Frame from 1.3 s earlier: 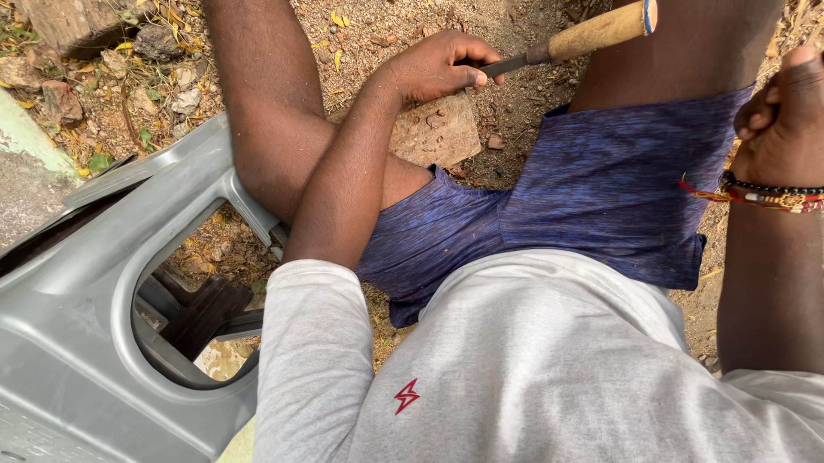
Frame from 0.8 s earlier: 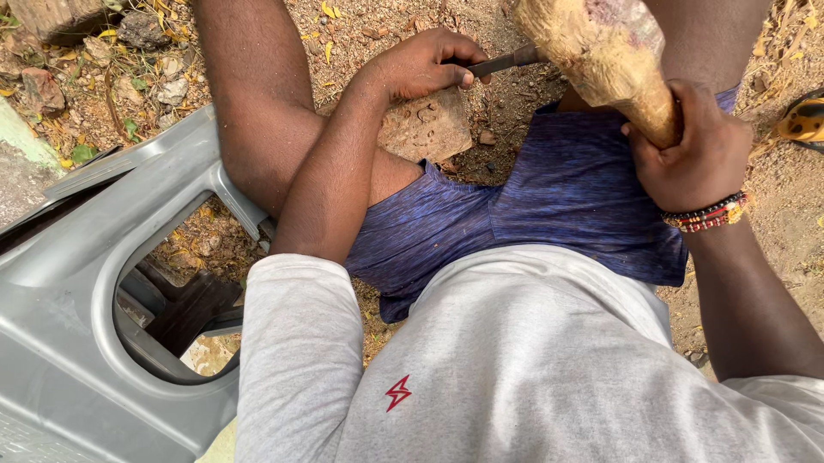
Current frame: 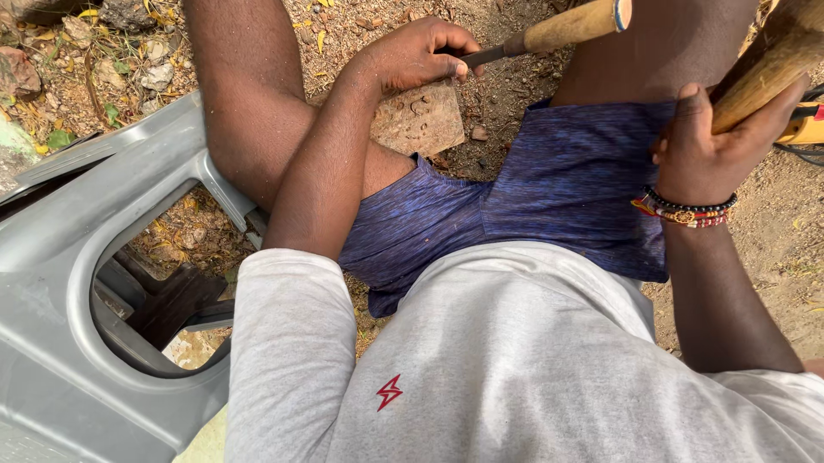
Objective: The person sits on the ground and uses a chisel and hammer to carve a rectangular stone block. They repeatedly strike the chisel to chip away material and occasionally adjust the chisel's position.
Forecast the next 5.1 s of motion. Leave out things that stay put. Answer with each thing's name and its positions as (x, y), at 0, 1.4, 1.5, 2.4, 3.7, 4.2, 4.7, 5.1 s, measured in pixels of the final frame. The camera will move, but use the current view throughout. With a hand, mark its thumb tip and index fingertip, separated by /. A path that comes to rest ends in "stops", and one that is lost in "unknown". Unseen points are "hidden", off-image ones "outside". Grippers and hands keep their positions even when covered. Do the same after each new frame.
wooden-handled chisel: (521, 45) (511, 46) (510, 48) (506, 49) (508, 19) (488, 39) (508, 32) (509, 33)
wooden mallet: (776, 67) (721, 41) (643, 56) (679, 36) (727, 26) (559, 60) (649, 7) (647, 17)
left hand: (471, 73)/(480, 68) (464, 81)/(470, 74) (457, 80)/(465, 73) (457, 83)/(463, 73) (457, 63)/(462, 55) (457, 71)/(461, 56) (461, 73)/(465, 64) (461, 76)/(465, 66)
right hand: (695, 102)/(781, 76) (645, 110)/(699, 97) (631, 130)/(674, 112) (630, 111)/(676, 86) (658, 95)/(698, 75) (582, 136)/(618, 99) (628, 82)/(672, 51) (622, 96)/(667, 62)

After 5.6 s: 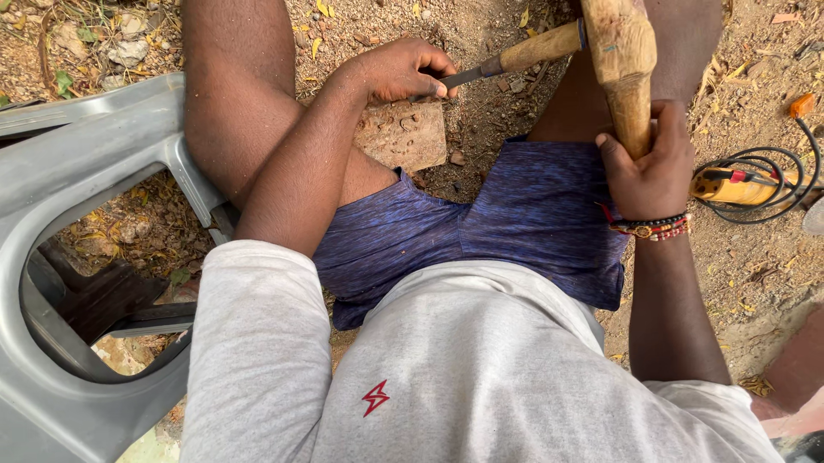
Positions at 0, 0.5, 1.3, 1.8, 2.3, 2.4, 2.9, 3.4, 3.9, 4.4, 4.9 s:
wooden-handled chisel: (498, 64) (501, 69) (492, 77) (490, 66) (489, 62) (489, 65) (487, 75) stops
wooden mallet: (623, 71) (647, 63) (641, 65) (657, 67) (607, 68) (618, 64) (667, 55) (676, 63) (702, 58) (713, 54) (695, 48)
left hand: (450, 98)/(454, 91) (450, 100)/(455, 90) (441, 102)/(448, 95) (445, 99)/(449, 90) (443, 95)/(449, 88) (441, 95)/(448, 87) (438, 101)/(446, 95) stops
right hand: (607, 143)/(642, 123) (612, 129)/(653, 117) (605, 124)/(643, 118) (609, 112)/(653, 101) (589, 133)/(624, 117) (594, 135)/(627, 122) (614, 124)/(649, 112) (612, 120)/(654, 112) (628, 123)/(672, 108) (630, 117)/(673, 102) (620, 105)/(673, 90)

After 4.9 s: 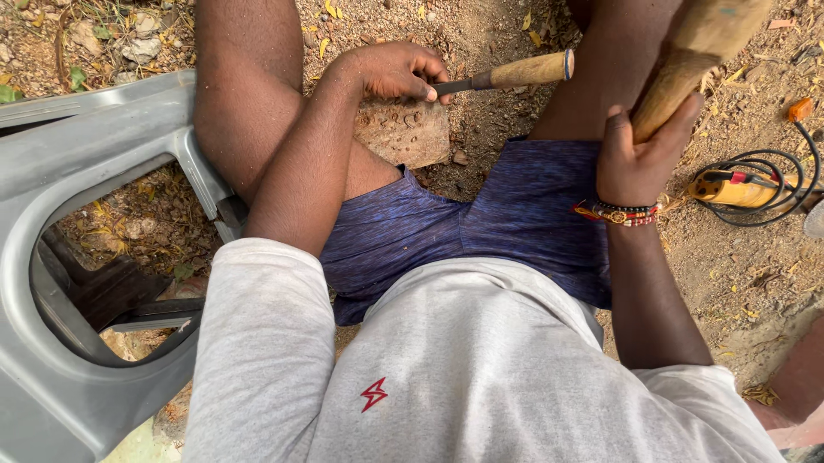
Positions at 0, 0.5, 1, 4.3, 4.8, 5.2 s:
wooden-handled chisel: (488, 80) (485, 83) (470, 40) (377, 53) (365, 46) (346, 52)
wooden mallet: (695, 54) (657, 60) (603, 42) outside (753, 10) (688, 16)
left hand: (438, 101)/(444, 100) (436, 103)/(442, 101) (452, 73)/(428, 84) (388, 15)/(378, 39) (400, 20)/(393, 32) (404, 42)/(398, 52)
right hand: (622, 108)/(673, 95) (597, 111)/(650, 87) (581, 109)/(603, 96) (577, 43)/(610, 10) (598, 52)/(634, 34) unknown

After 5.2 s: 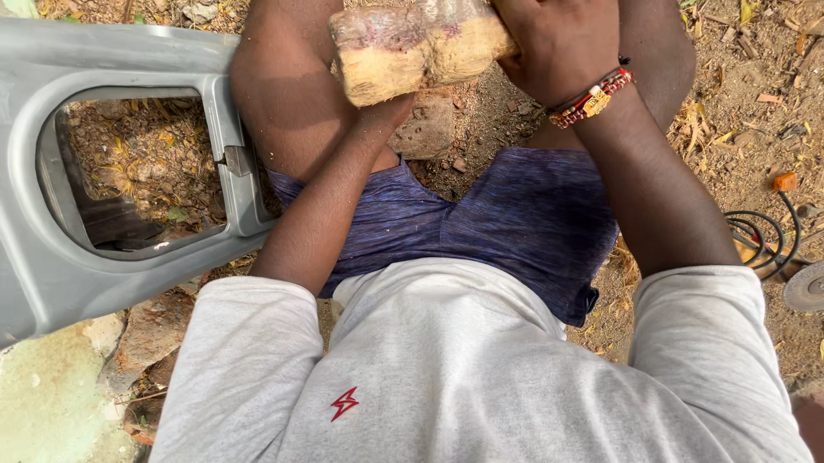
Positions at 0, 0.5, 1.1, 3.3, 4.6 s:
wooden-handled chisel: (363, 37) (344, 40) (359, 19) (422, 33) (425, 37)
wooden mallet: (643, 52) (605, 59) (524, 50) (526, 28) hidden
left hand: (416, 48)/(409, 58) outside/(353, 29) outside/(365, 13) (433, 1)/(434, 5) (448, 8)/(444, 12)

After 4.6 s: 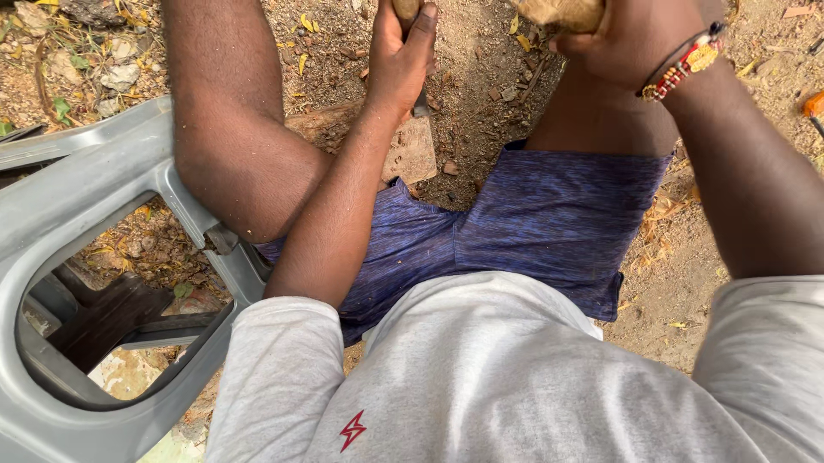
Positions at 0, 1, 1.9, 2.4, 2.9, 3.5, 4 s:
wooden-handled chisel: (413, 51) (397, 57) (405, 54) (415, 55) (422, 43) (446, 34) (447, 42)
left hand: (433, 13)/(428, 14) (405, 14)/(397, 51) (423, 24)/(412, 58) (431, 30)/(427, 40) (442, 33)/(438, 29) (443, 90)/(449, 64) (445, 97)/(442, 77)

